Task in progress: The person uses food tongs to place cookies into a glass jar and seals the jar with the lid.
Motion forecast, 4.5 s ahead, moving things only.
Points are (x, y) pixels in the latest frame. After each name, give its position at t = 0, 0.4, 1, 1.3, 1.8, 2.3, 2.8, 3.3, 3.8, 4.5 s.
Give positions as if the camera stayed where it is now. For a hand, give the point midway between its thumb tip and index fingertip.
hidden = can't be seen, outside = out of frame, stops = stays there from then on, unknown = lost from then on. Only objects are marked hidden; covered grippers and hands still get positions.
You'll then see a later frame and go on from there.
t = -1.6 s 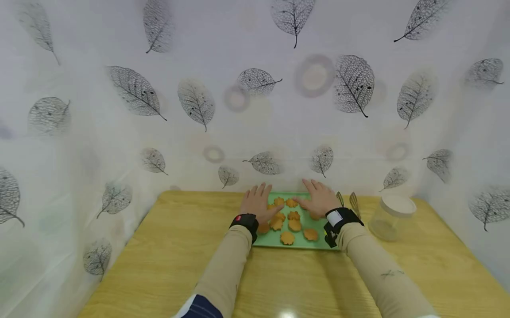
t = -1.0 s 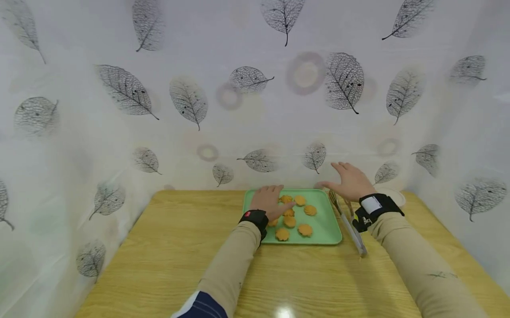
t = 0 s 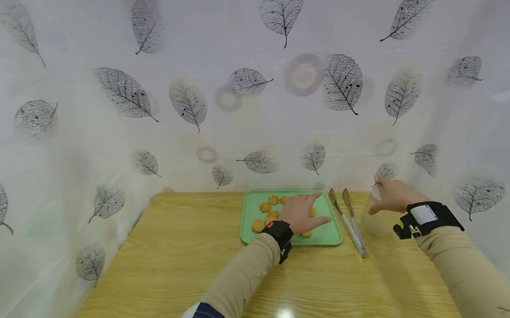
clear glass jar: (376, 216) (340, 209) (298, 251) (288, 257) (284, 265) (283, 268) (283, 270) (283, 271) (283, 265) (283, 265)
round jar lid: (380, 192) (348, 186) (297, 231) (288, 242) (282, 248) (283, 251) (280, 251) (282, 252) (324, 241) (324, 267)
left hand: (327, 206) (344, 206) (308, 240) (297, 252) (293, 257) (292, 263) stops
right hand: (371, 200) (337, 193) (289, 233) (280, 250) (276, 257) (271, 264) (272, 256) (281, 257) (318, 242) (339, 215)

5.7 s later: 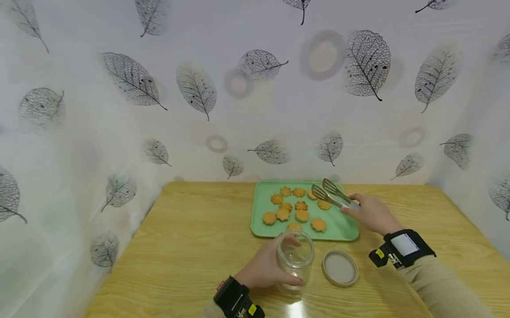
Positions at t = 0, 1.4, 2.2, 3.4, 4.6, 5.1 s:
metal food tongs: (344, 201) (336, 249) (334, 253) (339, 229) (342, 218) (333, 235)
golden scalloped cookie: (313, 193) (296, 240) hidden hidden hidden hidden
golden scalloped cookie: (319, 224) (319, 224) (319, 224) (319, 224) (318, 209) (302, 224)
right hand: (345, 204) (346, 255) (344, 263) (349, 237) (352, 226) (347, 244)

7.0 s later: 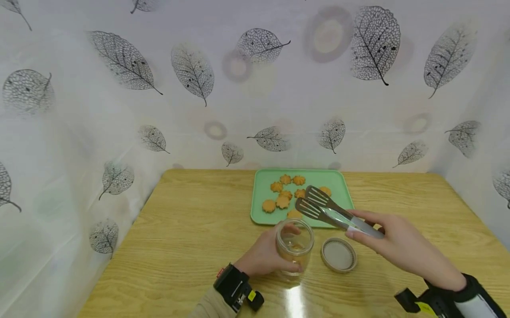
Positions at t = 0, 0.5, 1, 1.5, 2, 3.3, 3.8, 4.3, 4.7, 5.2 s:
metal food tongs: (336, 215) (317, 219) (316, 218) (316, 218) (323, 213) (331, 242) (331, 243) (332, 206) (329, 208) (321, 207)
golden scalloped cookie: (295, 215) (295, 215) (298, 210) (299, 209) (302, 202) (294, 229) hidden hidden hidden hidden
right hand: (347, 222) (324, 225) (323, 225) (323, 227) (331, 221) (340, 248) (340, 247) (343, 213) (337, 214) (330, 214)

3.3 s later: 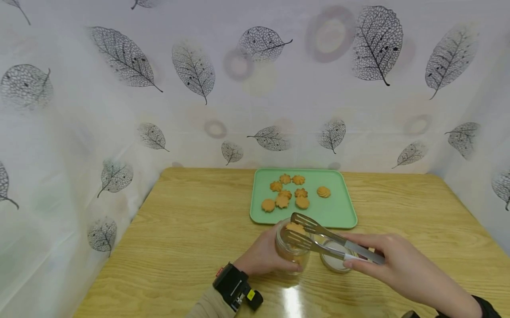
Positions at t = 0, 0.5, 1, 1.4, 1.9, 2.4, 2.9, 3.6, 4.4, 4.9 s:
metal food tongs: (331, 242) (332, 243) (333, 206) (329, 208) (321, 207) (321, 208) (321, 209) (329, 209) (334, 239) (333, 243)
golden scalloped cookie: (302, 202) (302, 202) (302, 202) (302, 202) (302, 202) (304, 200) (304, 200) (307, 197) (296, 227) (296, 231)
right hand: (341, 248) (341, 247) (344, 213) (337, 214) (329, 214) (329, 216) (330, 216) (338, 217) (345, 244) (343, 247)

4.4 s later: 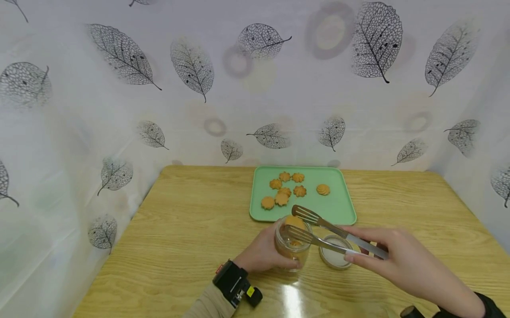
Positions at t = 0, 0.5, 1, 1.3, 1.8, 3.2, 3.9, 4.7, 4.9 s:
metal food tongs: (333, 237) (331, 240) (333, 238) (343, 202) (345, 197) (340, 201) (337, 207) (325, 235) (325, 235)
golden scalloped cookie: (295, 224) (295, 229) (297, 235) (298, 239) (297, 238) (298, 239) (297, 238) hidden hidden
golden scalloped cookie: (323, 189) (323, 189) (323, 189) (323, 189) (323, 189) (328, 190) (307, 192) (293, 225) (295, 236)
right hand: (344, 241) (342, 245) (344, 241) (354, 211) (354, 203) (347, 206) (347, 214) (335, 241) (335, 241)

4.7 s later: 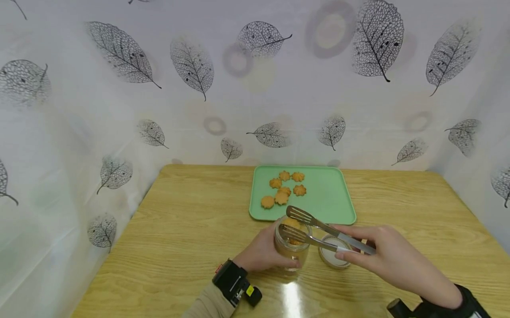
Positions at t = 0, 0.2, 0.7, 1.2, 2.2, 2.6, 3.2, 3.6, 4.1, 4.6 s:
metal food tongs: (325, 234) (325, 234) (328, 210) (323, 193) (316, 195) (322, 199) (332, 215) (329, 231) (325, 234) (324, 233)
golden scalloped cookie: (292, 224) (295, 235) (297, 237) (296, 237) (296, 237) (296, 238) (296, 237) hidden hidden hidden
brown flower-shaped cookie: (300, 190) (300, 190) (300, 190) (300, 190) (302, 188) (306, 190) (300, 200) (290, 219) (289, 224) (288, 228)
right hand: (335, 240) (334, 240) (336, 219) (330, 199) (324, 201) (329, 205) (344, 221) (341, 235) (336, 240) (334, 239)

